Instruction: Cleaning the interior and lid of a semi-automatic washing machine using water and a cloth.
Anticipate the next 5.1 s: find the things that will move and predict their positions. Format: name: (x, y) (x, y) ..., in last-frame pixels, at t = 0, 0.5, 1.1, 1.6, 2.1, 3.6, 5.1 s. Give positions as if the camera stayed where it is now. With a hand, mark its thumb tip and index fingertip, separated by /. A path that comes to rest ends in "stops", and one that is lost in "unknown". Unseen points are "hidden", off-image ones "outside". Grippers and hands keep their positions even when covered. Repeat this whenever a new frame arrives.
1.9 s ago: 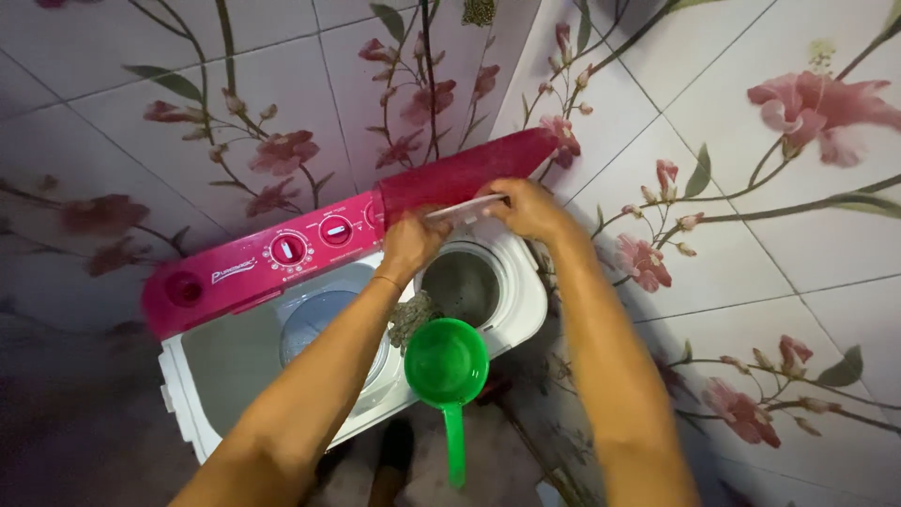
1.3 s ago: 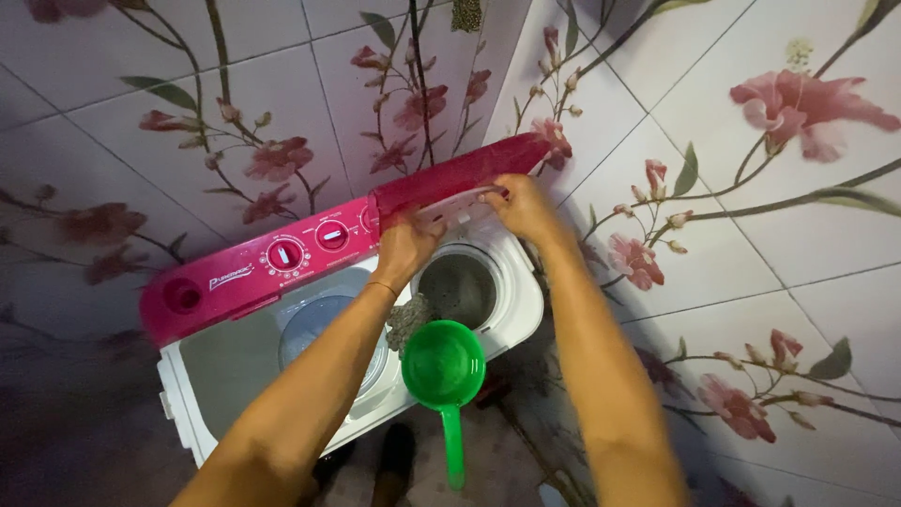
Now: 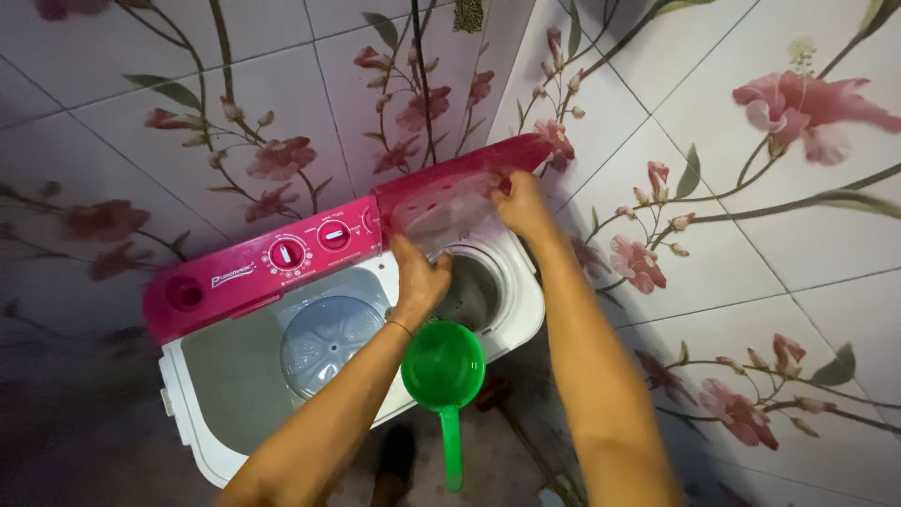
green plastic water dipper: (443, 369) (443, 369) (443, 369) (443, 369) (443, 369) (443, 369) (385, 335)
grey cleaning cloth: hidden hidden (419, 314) (421, 302) (473, 258) hidden (431, 304)
left hand: (446, 254)/(401, 232) (450, 263)/(401, 225) (412, 333)/(402, 299) (417, 291)/(422, 277) (447, 243)/(439, 252) (484, 207)/(488, 217) (362, 352)/(346, 332)
right hand: (486, 189)/(491, 173) (485, 179)/(504, 171) (455, 304)/(455, 302) (462, 272)/(459, 274) (504, 244)/(487, 223) (497, 219)/(479, 219) (434, 290)/(428, 283)

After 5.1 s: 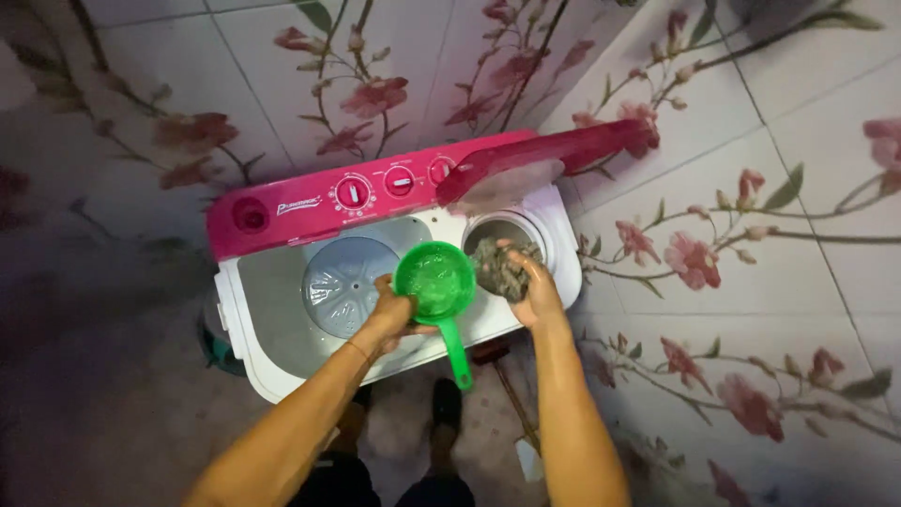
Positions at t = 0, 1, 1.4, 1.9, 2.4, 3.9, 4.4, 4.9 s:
green plastic water dipper: (435, 284) (410, 320) (413, 314) (399, 284) (402, 268) (366, 271) (387, 287) (403, 290)
grey cleaning cloth: (500, 268) (442, 277) (466, 249) (468, 270) (471, 259) (389, 243) (399, 265) (415, 266)
left hand: (415, 298)/(396, 274) (383, 332)/(366, 305) (386, 325)/(377, 307) (375, 298)/(367, 287) (382, 277)/(366, 262) (360, 284)/(335, 269) (368, 277)/(360, 273) (392, 298)/(380, 286)
right hand: (508, 255)/(499, 245) (454, 284)/(435, 258) (466, 252)/(466, 254) (461, 269)/(461, 278) (465, 252)/(466, 260) (383, 255)/(385, 243) (390, 277)/(392, 268) (394, 268)/(403, 263)

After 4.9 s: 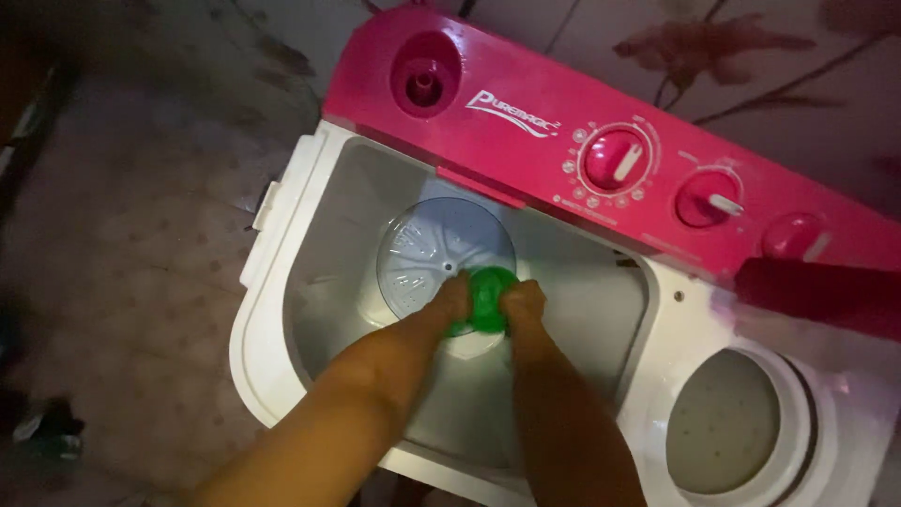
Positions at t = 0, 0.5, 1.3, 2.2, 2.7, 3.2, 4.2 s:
green plastic water dipper: (489, 300) (516, 295) stops
grey cleaning cloth: (524, 290) (548, 256) (612, 316) (743, 343) (769, 362) (748, 379) (752, 444)
left hand: (471, 299)/(468, 276) (533, 245)/(541, 254) (648, 405)/(616, 381) (651, 410)/(611, 382) (648, 406)/(609, 378) (652, 407)/(610, 381) (650, 406)/(617, 381)
right hand: (501, 276)/(514, 276) (543, 261)/(552, 264) (630, 303)/(631, 295) (728, 363)/(767, 338) (746, 384)/(794, 352) (738, 394)/(773, 365) (775, 455)/(776, 437)

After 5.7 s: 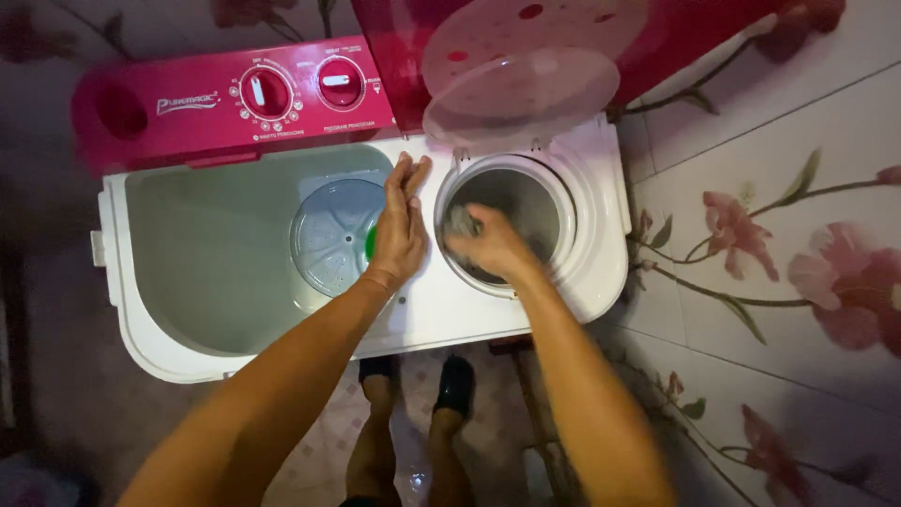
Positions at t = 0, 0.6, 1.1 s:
grey cleaning cloth: (460, 228) (458, 195) (462, 198)
left hand: (414, 199)/(403, 159) (438, 227)/(434, 166) (447, 254)/(443, 201)
right hand: (449, 236)/(456, 215) (452, 179)/(446, 178) (475, 182)/(462, 182)

